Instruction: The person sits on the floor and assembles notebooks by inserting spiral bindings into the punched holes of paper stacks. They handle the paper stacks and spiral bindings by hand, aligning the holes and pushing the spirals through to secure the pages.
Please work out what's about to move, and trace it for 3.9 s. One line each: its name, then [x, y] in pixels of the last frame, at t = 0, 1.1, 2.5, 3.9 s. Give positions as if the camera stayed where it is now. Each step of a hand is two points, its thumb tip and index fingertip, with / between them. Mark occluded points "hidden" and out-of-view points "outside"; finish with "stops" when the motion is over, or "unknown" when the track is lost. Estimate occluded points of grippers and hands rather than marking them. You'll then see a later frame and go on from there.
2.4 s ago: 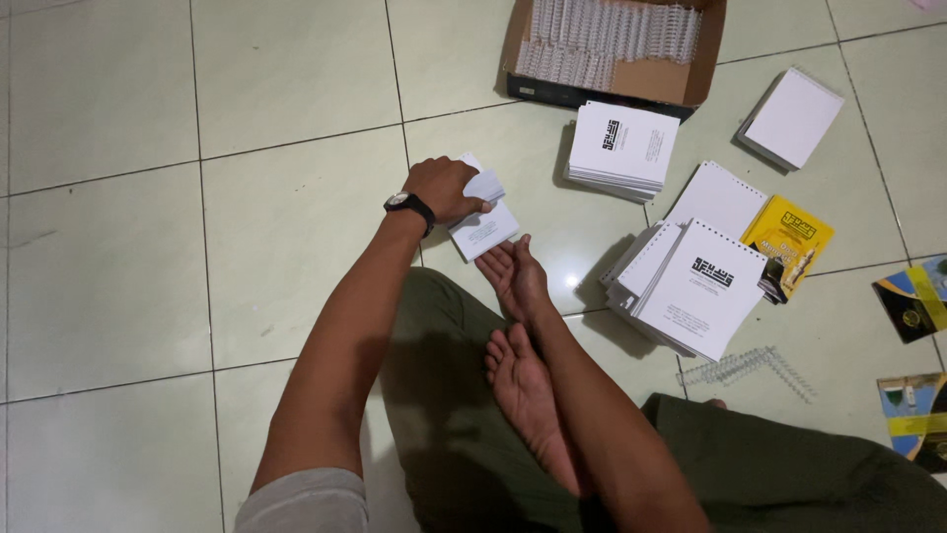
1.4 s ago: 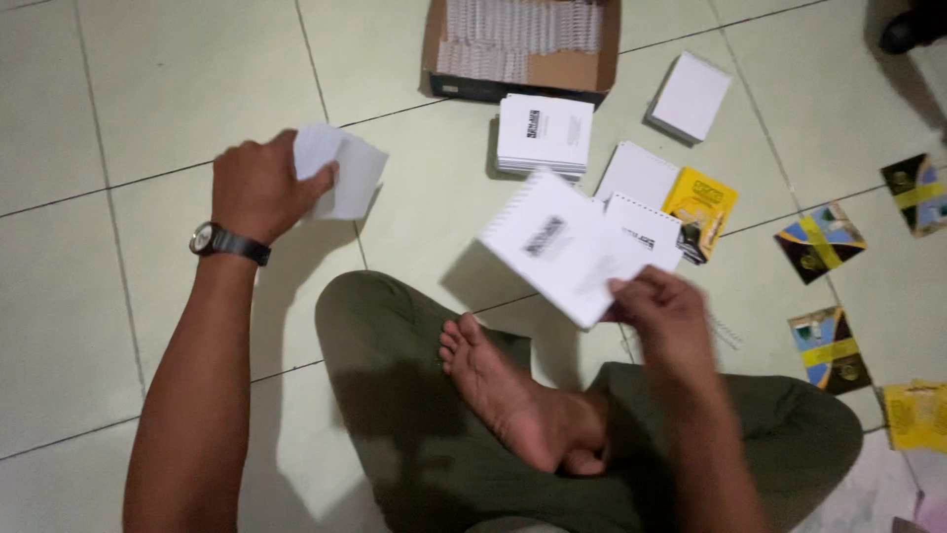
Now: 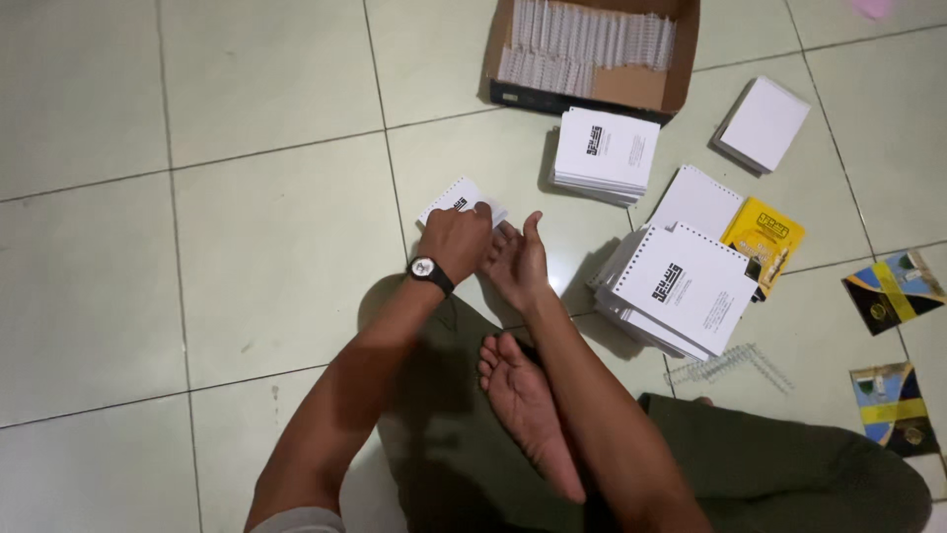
white punched page stack with black logo: [462, 212] [489, 227] stops
left hand: [480, 242]/[480, 220] [496, 226]/[474, 223] [497, 219]/[474, 212] [495, 217]/[481, 224]
right hand: [541, 218]/[495, 227] [550, 244]/[500, 241] stops

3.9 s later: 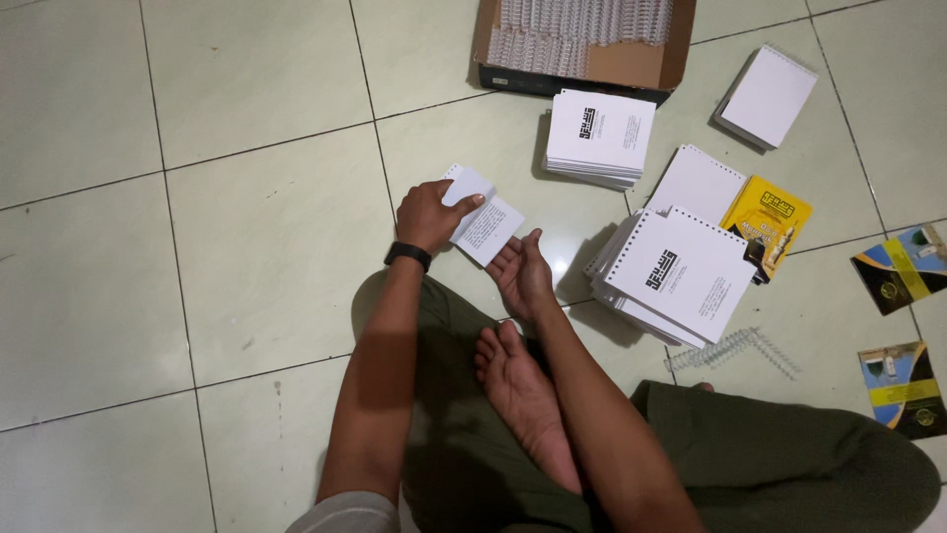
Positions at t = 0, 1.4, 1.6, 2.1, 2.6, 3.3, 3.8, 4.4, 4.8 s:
left hand: [482, 205]/[468, 213] [482, 202]/[471, 204] [481, 203]/[471, 203] [481, 203]/[471, 202] [480, 201]/[471, 201] [483, 203]/[472, 199] [482, 204]/[472, 202] [491, 225]/[475, 224] [491, 224]/[474, 221]
right hand: [542, 233]/[493, 233] [542, 235]/[494, 234] [542, 234]/[494, 233] [541, 234]/[495, 233] [541, 234]/[495, 233] [539, 235]/[496, 234] [504, 246]/[497, 231] [477, 233]/[490, 247] [480, 233]/[494, 255]

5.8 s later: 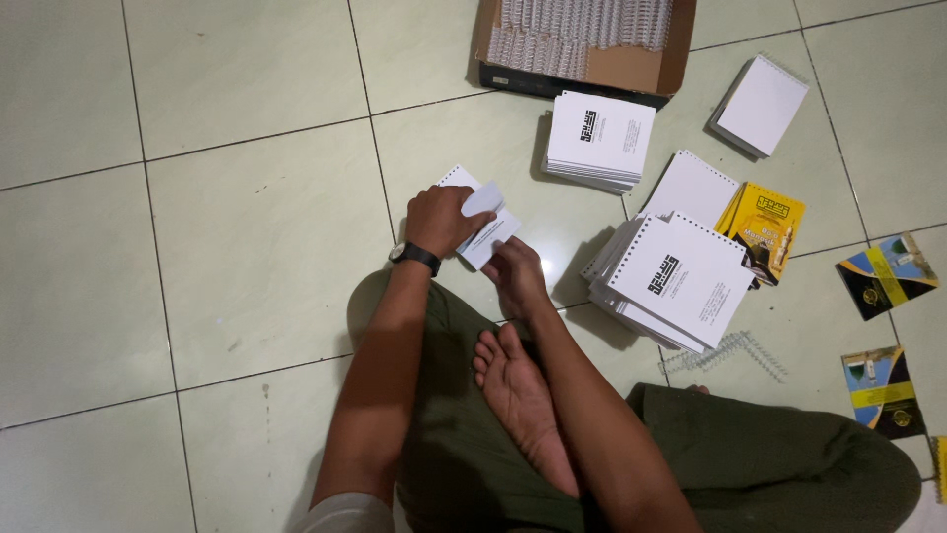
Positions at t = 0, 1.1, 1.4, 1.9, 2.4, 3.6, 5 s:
left hand: [489, 223]/[474, 222] [489, 224]/[474, 222] [487, 223]/[474, 221] [494, 229]/[530, 194] [490, 234]/[506, 224] stops

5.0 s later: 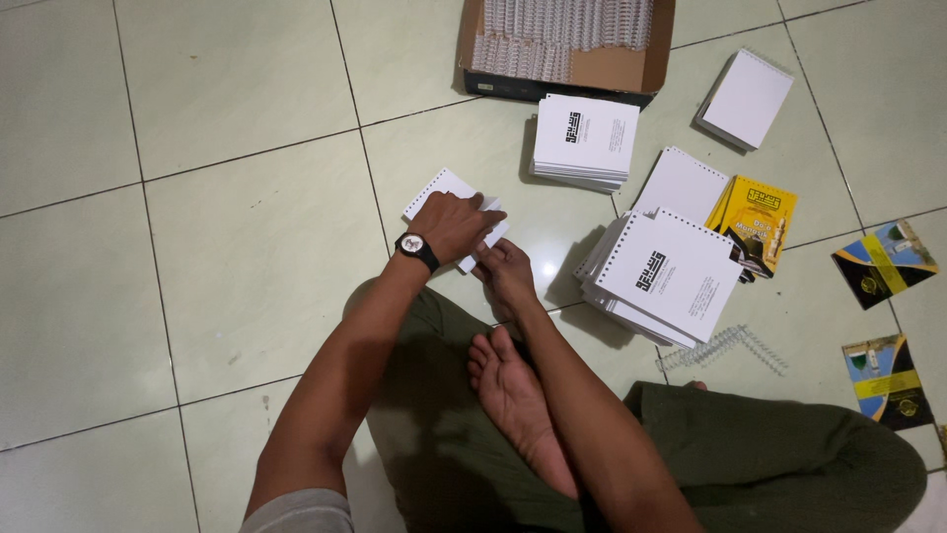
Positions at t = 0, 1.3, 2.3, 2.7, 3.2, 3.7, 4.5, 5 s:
white punched page stack with black logo: [456, 215] [454, 214] [457, 208] [454, 212] [470, 225] [481, 232] [473, 218] [461, 225]
set of white punched pages with black logo: hidden hidden [704, 272] [686, 276] stops
left hand: [489, 238]/[501, 229] [481, 243]/[523, 206] [455, 239]/[450, 196] [460, 244]/[455, 209] [479, 261]/[483, 229] [479, 258]/[449, 204] [454, 237]/[445, 211] [486, 284]/[468, 228]
right hand: [474, 243]/[476, 243] [470, 250]/[474, 245] [697, 334]/[707, 329] [677, 340]/[668, 337] [570, 280]/[536, 293] [496, 249]/[500, 225] [494, 246]/[496, 224] [478, 245]/[481, 238]

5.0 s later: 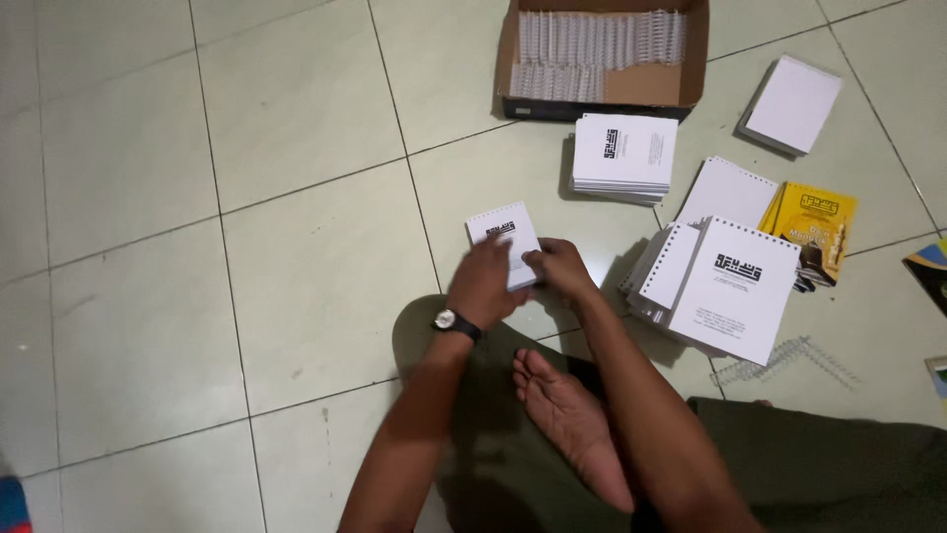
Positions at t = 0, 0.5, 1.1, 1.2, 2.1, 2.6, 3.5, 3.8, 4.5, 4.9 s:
white punched page stack with black logo: [505, 246] [512, 233] [523, 245] stops
left hand: [530, 301]/[511, 248] [518, 271]/[520, 258] [524, 257]/[514, 257] [525, 255]/[515, 255] [522, 249]/[518, 254] [521, 246]/[520, 251] [526, 247]/[524, 254] [526, 247]/[524, 253] [528, 249]/[524, 255] [522, 240]/[512, 238]
right hand: [521, 264]/[523, 258] [583, 230]/[539, 256] [585, 256]/[535, 256] [586, 254]/[535, 256] [585, 254]/[537, 256] [585, 255]/[536, 257] [585, 257]/[536, 258] [585, 256]/[536, 257] [583, 256]/[537, 257] [543, 265]/[538, 263]

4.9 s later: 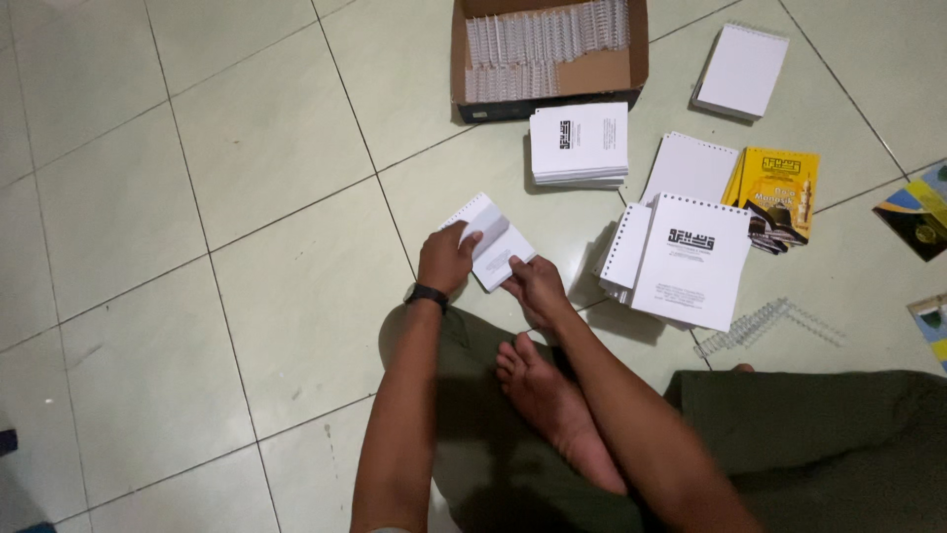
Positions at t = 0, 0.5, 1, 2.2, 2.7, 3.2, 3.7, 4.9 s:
white punched page stack with black logo: [487, 243] [378, 254] [462, 316] [498, 230] [487, 256] [678, 244] [679, 238] [428, 191]
set of white punched pages with black logo: [502, 261] [522, 289] [679, 250] [702, 254] [702, 254] [702, 254] [721, 272] [484, 187]
tall crisscrossed pile of punched pages: [675, 266] [675, 266] [675, 266] [675, 266] [675, 266] [675, 266] [684, 258] [456, 208]
left hand: [483, 236]/[475, 234] [346, 280]/[348, 285] [415, 343]/[428, 350] [473, 241]/[462, 223] [474, 263]/[466, 249] [662, 244]/[634, 190] [698, 264]/[623, 186] [448, 180]/[401, 177]
right hand: [507, 257]/[505, 256] [554, 315]/[548, 329] [743, 276]/[727, 265] [517, 250]/[518, 216] [514, 284]/[530, 259] [682, 294]/[728, 267] [788, 234]/[695, 251] [489, 151]/[467, 182]

